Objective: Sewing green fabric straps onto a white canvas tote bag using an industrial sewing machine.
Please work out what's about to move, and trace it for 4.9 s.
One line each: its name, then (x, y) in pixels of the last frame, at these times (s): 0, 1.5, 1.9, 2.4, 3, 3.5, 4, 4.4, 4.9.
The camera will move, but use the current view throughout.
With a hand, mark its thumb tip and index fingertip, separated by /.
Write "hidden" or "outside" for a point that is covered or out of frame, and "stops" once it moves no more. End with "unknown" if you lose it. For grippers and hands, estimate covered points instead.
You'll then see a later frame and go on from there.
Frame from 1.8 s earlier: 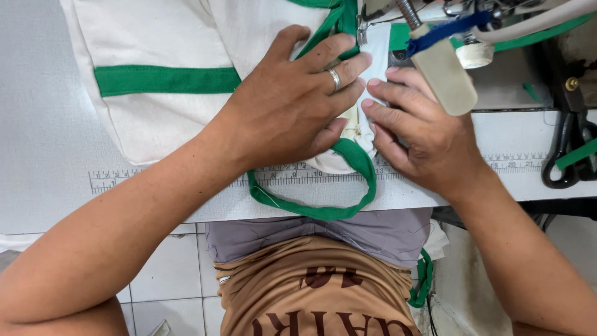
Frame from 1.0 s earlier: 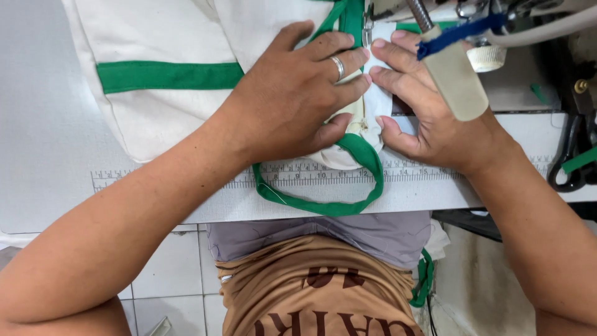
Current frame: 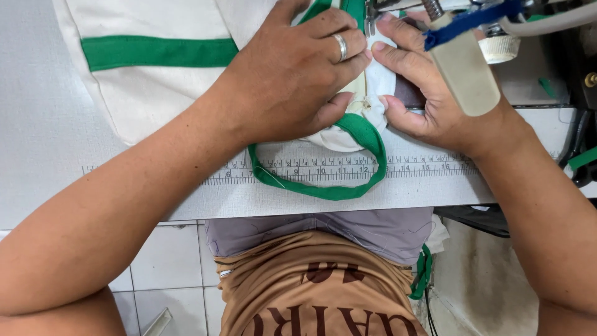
white canvas tote bag with green straps: (210, 56) (211, 109) (216, 119) (211, 119) (214, 98) (217, 79) (221, 92) (218, 95) (203, 95)
left hand: (348, 99)/(366, 52) (371, 260)/(351, 257) (349, 198)/(329, 117) (337, 185)/(285, 144) (373, 115)/(361, 143) (363, 117)/(350, 141) (379, 123)/(366, 136) (376, 125)/(361, 131) (356, 57)/(349, 105)
right hand: (381, 97)/(377, 47) (333, 223)/(324, 199) (367, 228)/(350, 213) (371, 239)/(361, 222) (393, 253)/(369, 246) (354, 175)/(380, 170) (373, 168)/(387, 158) (386, 184)/(395, 160) (384, 181)/(388, 157)

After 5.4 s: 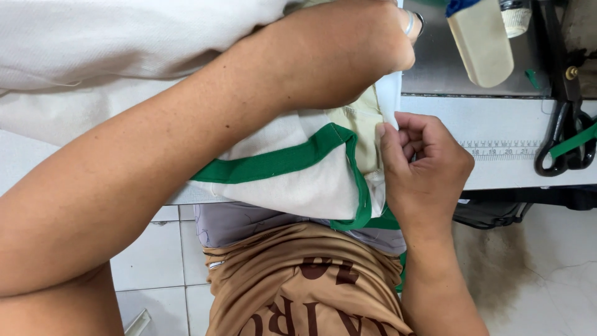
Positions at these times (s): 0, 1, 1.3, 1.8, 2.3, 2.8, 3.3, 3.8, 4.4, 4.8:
white canvas tote bag with green straps: (201, 58) (199, 71) (211, 79) (213, 83) (215, 82) (215, 78) (212, 80) (215, 80) (209, 87) (217, 83)
left hand: (345, 38)/(351, 73) (380, 49)/(369, 75) (367, 62)/(369, 77) (370, 107)/(369, 65) (366, 113)/(355, 81) (361, 115)/(381, 69) (361, 112)/(377, 80) (360, 97)/(360, 84) (364, 111)/(390, 64) (364, 119)/(378, 83)
right hand: (385, 124)/(394, 119) (391, 123)/(397, 120) (383, 130)/(383, 124) (394, 128)/(395, 121) (385, 130)/(385, 126) (393, 127)/(396, 122) (385, 131)/(386, 126) (376, 130)/(373, 128) (375, 148)/(379, 128) (365, 162)/(372, 133)

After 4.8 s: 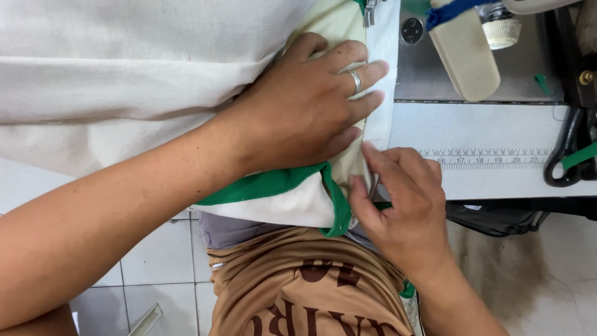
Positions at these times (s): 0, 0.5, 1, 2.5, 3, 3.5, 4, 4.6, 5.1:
white canvas tote bag with green straps: (210, 98) (204, 103) (196, 108) (186, 81) (183, 73) (181, 74) (181, 74) (188, 78) (180, 71)
left hand: (358, 132)/(371, 97) (345, 165)/(371, 109) (356, 157)/(355, 144) (339, 138)/(347, 112) (339, 130)/(351, 102) (342, 122)/(365, 89) (351, 109)/(364, 76) (356, 85)/(350, 88) (344, 104)/(360, 71)
right hand: (359, 176)/(365, 147) (357, 183)/(360, 155) (377, 153)/(380, 150) (380, 79)/(377, 39) (381, 70)/(380, 22) (376, 91)/(383, 12) (380, 81)/(390, 15) (372, 108)/(376, 72) (375, 95)/(377, 56)

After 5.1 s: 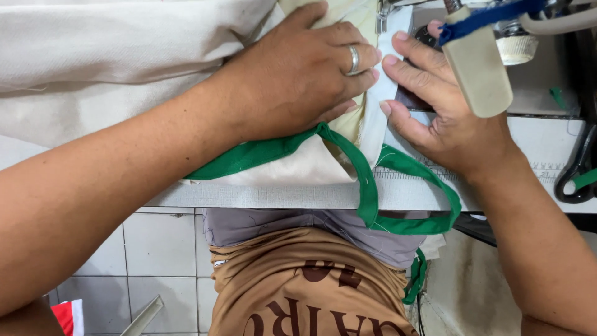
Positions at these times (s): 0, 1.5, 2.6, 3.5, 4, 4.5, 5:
white canvas tote bag with green straps: (191, 70) (183, 59) (212, 55) (279, 166) (213, 135) (257, 187) (253, 168)
left hand: (353, 108)/(371, 77) (365, 63)/(346, 69) (304, 27)/(249, 37) (323, 156)/(279, 27) (321, 111)/(314, 86) (346, 152)/(351, 103) (354, 83)/(352, 106)
right hand: (385, 101)/(388, 61) (388, 75)/(393, 31) (398, 79)/(405, 13) (345, 256)/(360, 258) (388, 251)/(390, 215) (350, 150)/(385, 169) (378, 180)/(384, 189)

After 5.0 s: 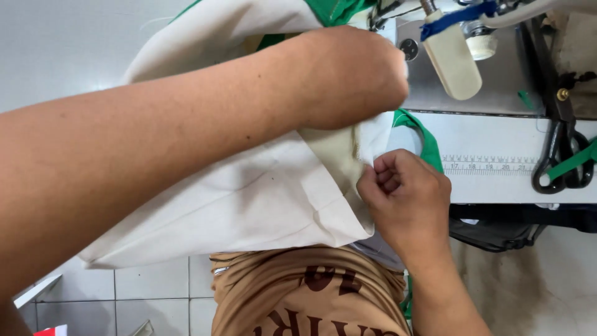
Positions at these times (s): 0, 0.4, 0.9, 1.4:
white canvas tote bag with green straps: (257, 163) (261, 160) (259, 162) (235, 122)
left hand: (347, 84)/(347, 105) (357, 76)/(349, 98) (366, 97)/(354, 109) (344, 143)/(349, 136)
right hand: (372, 171)/(379, 179) (375, 171)/(389, 158) (362, 174)/(358, 156) (355, 185)/(351, 170)

